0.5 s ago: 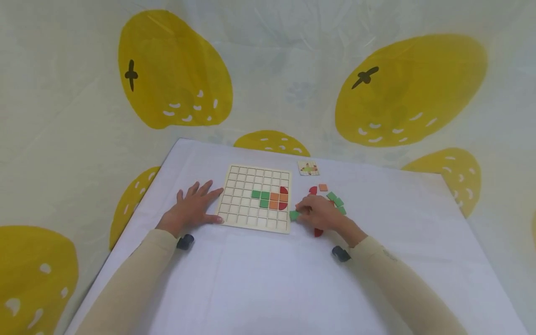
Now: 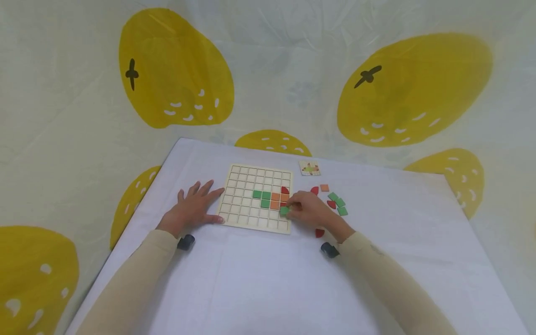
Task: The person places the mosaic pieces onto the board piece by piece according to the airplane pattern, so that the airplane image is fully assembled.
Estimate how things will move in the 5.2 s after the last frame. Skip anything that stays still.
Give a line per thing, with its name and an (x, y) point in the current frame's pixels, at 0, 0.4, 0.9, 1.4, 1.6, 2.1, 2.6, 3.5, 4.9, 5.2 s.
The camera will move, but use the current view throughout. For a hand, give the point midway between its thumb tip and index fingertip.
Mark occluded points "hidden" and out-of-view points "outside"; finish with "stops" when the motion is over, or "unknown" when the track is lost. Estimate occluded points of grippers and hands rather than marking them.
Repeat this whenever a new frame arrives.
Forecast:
green square mosaic tile: (285, 211) (276, 210) (269, 207) (265, 204) (262, 202) (256, 198) (251, 195) stops
right hand: (290, 212) (282, 213) (277, 211) (271, 206) (268, 204) (263, 200) (259, 197) (254, 195) (284, 196) (307, 198)

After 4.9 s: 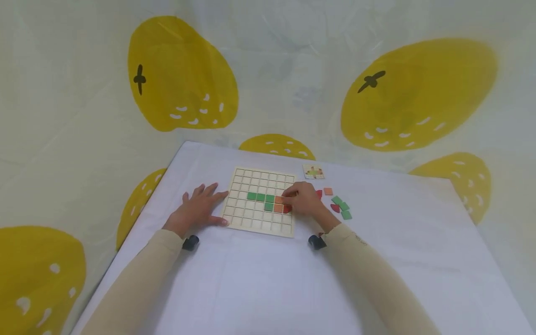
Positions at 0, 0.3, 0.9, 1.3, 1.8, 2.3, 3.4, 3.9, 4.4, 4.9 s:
green square mosaic tile: (346, 215) (346, 215) (346, 215) (346, 214) (344, 215) (337, 215) (313, 208) (303, 208) (294, 209) (288, 210)
right hand: (287, 199) (310, 201) (343, 210) (353, 215) (352, 217) (343, 215) (319, 209) (309, 210) (300, 211) (293, 211)

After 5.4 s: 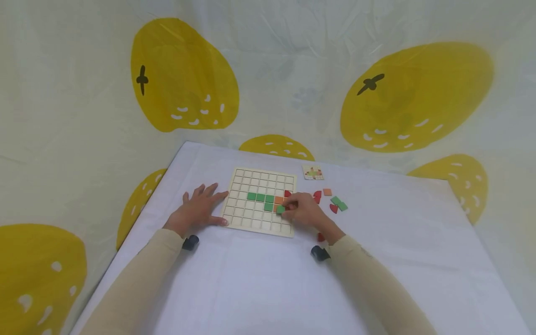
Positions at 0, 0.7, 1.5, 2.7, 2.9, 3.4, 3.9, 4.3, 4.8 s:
green square mosaic tile: (281, 209) (271, 208) (265, 207) (260, 205) stops
right hand: (286, 212) (276, 208) (270, 209) (265, 208) (265, 208) (265, 208) (264, 207) (270, 206) (297, 202)

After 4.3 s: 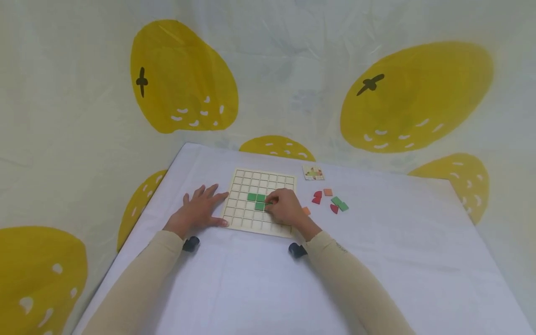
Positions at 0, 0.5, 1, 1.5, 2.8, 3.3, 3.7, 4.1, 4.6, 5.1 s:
green square mosaic tile: (343, 206) (343, 206) (343, 206) (343, 206) (340, 206) (330, 207) (320, 206) (310, 207) (297, 208) (283, 208)
right hand: (270, 207) (297, 203) (328, 203) (350, 205) (345, 207) (335, 207) (324, 207) (314, 208) (301, 210) (286, 210)

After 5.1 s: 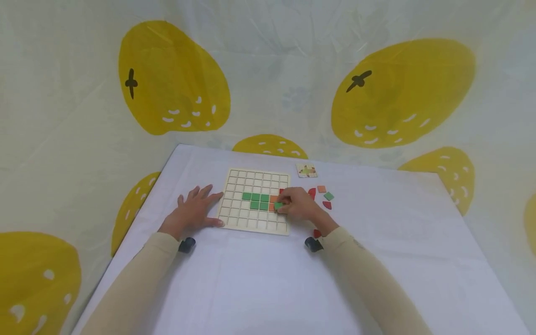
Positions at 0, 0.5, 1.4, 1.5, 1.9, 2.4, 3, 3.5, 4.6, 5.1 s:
green square mosaic tile: (278, 206) (267, 206) (258, 207) (256, 208) (251, 206) (246, 204) stops
right hand: (281, 208) (270, 208) (259, 210) (258, 210) (253, 208) (249, 207) (248, 206) (248, 206) (279, 199) (322, 194)

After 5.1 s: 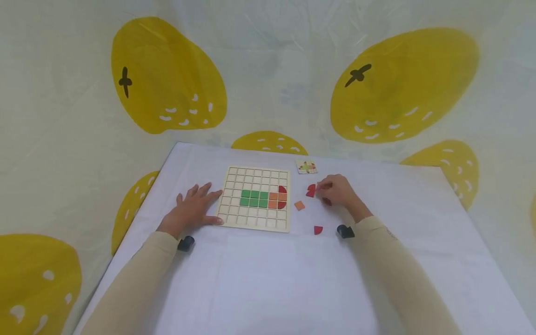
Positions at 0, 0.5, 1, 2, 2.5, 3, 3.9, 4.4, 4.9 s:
green square mosaic tile: (328, 193) (328, 193) (327, 194) (320, 196) (314, 196) (308, 197) (294, 199) (288, 202) (279, 203)
right hand: (322, 191) (335, 192) (334, 194) (326, 195) (321, 197) (314, 197) (300, 200) (295, 201) (284, 205)

